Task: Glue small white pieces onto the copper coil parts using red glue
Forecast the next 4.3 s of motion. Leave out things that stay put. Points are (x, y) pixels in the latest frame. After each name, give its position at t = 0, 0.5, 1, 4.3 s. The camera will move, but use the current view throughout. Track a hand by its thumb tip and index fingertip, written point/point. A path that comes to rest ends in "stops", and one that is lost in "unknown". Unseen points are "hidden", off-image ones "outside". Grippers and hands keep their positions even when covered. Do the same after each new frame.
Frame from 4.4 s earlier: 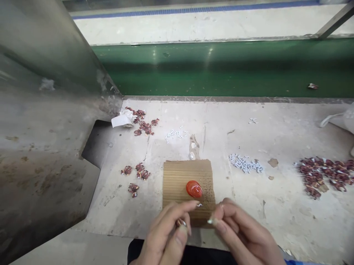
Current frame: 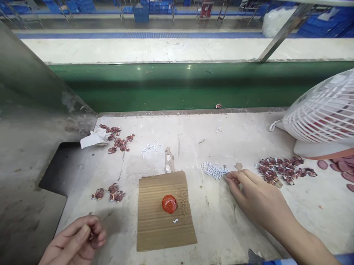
dark red coil part: hidden hidden (131, 249) (141, 261)

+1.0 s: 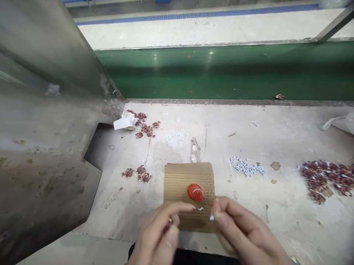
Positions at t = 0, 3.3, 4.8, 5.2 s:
dark red coil part: (169, 223) (175, 235) hidden hidden
left hand: (178, 230)/(188, 210) (178, 237)/(181, 237) unknown

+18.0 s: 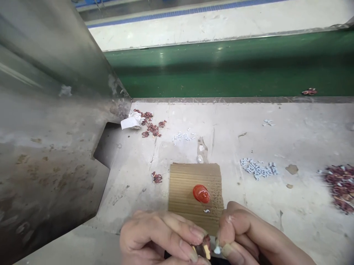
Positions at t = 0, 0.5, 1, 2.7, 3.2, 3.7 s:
dark red coil part: (204, 249) (185, 225) (174, 211) hidden hidden (162, 210)

